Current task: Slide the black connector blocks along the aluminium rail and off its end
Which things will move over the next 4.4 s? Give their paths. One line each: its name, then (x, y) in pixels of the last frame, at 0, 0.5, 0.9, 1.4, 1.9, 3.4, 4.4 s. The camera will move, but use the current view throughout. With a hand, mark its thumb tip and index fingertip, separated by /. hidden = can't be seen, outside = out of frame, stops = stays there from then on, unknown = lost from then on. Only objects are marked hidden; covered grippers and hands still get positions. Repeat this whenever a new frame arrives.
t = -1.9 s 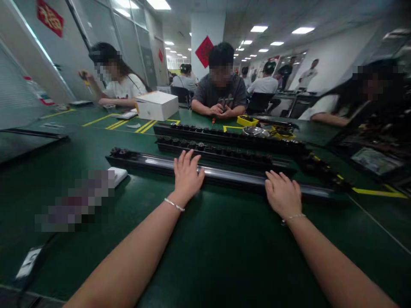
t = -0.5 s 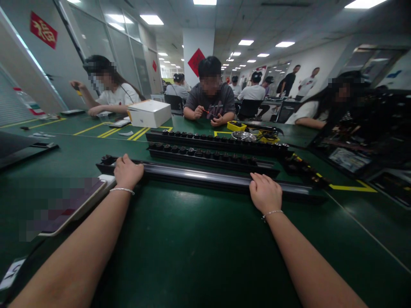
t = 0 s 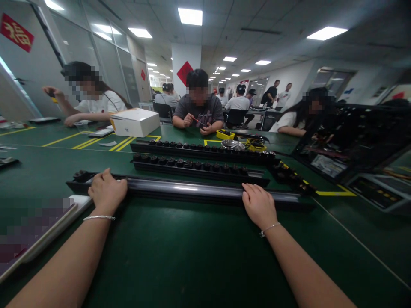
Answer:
black connector block: hidden hidden hidden (113, 177) (115, 178) (119, 179) (125, 179)
left hand: (123, 177)/(107, 170) (124, 178)/(107, 170) (124, 177)/(105, 172) (122, 178)/(106, 172) (119, 177)/(109, 171) (123, 178)/(114, 171) (128, 178)/(121, 172)

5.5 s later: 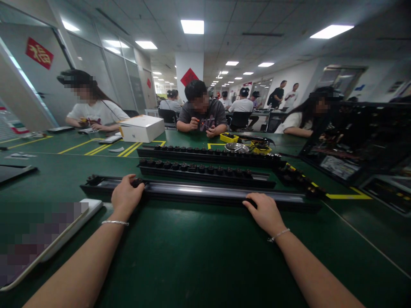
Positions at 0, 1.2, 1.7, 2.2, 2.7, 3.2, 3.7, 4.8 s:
black connector block: (137, 183) (148, 184) (148, 184) (148, 183) (148, 184) (149, 184) (151, 184) (165, 184)
left hand: (143, 182)/(134, 176) (153, 183)/(144, 177) (154, 184)/(146, 177) (153, 184)/(145, 177) (153, 185)/(144, 177) (154, 185)/(146, 177) (158, 185)/(149, 177) (168, 189)/(161, 179)

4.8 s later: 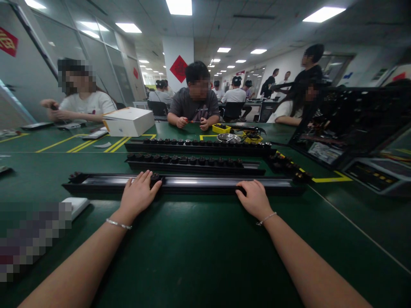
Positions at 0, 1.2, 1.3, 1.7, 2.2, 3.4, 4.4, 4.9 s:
black connector block: (155, 178) (159, 179) (160, 179) (162, 180) (164, 180) (168, 180) (173, 180) (178, 180)

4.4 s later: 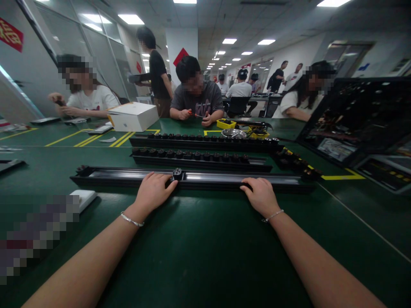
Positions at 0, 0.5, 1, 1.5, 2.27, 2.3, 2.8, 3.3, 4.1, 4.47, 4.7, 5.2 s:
black connector block: (178, 175) (182, 175) (186, 175) (188, 175) (190, 174) (190, 174) (191, 174) (193, 174) (198, 175) (200, 174) stops
left hand: (177, 181)/(173, 176) (178, 183)/(176, 179) (178, 184)/(178, 177) (178, 186)/(181, 178) stops
right hand: (242, 185)/(241, 184) (242, 185)/(241, 184) (242, 185)/(241, 184) (234, 189)/(230, 181) (203, 189)/(193, 180) (203, 190)/(193, 180) (204, 190)/(194, 180) (206, 189)/(196, 180) (205, 188)/(201, 180) (205, 188)/(202, 180) stops

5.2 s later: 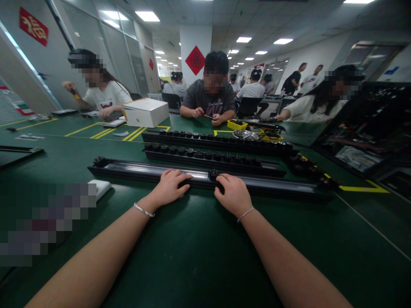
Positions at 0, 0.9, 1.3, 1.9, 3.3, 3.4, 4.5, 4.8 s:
black connector block: (214, 175) (219, 175) (219, 175) (222, 175) (229, 177) (230, 177) (236, 176) (238, 176)
right hand: (218, 187)/(215, 181) (218, 179)/(221, 174) (217, 177)/(218, 170) (218, 176)/(220, 171) (226, 178)/(228, 173) (227, 178)/(228, 173) (233, 177)/(235, 172) (234, 178)/(238, 171)

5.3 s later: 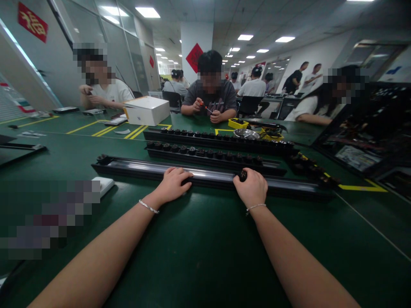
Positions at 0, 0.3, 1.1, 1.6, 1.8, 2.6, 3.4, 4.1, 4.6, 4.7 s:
black connector block: (243, 175) (245, 176) (247, 176) (253, 177) (253, 177) (257, 178) (262, 179) (267, 179) (271, 179) (271, 179)
right hand: (239, 177)/(242, 170) (241, 177)/(243, 171) (243, 178)/(247, 169) (248, 178)/(253, 171) (249, 179)/(253, 171) (253, 179)/(255, 172) (257, 180)/(260, 172) (262, 181)/(265, 173) (265, 181)/(268, 174) (265, 181)/(268, 174)

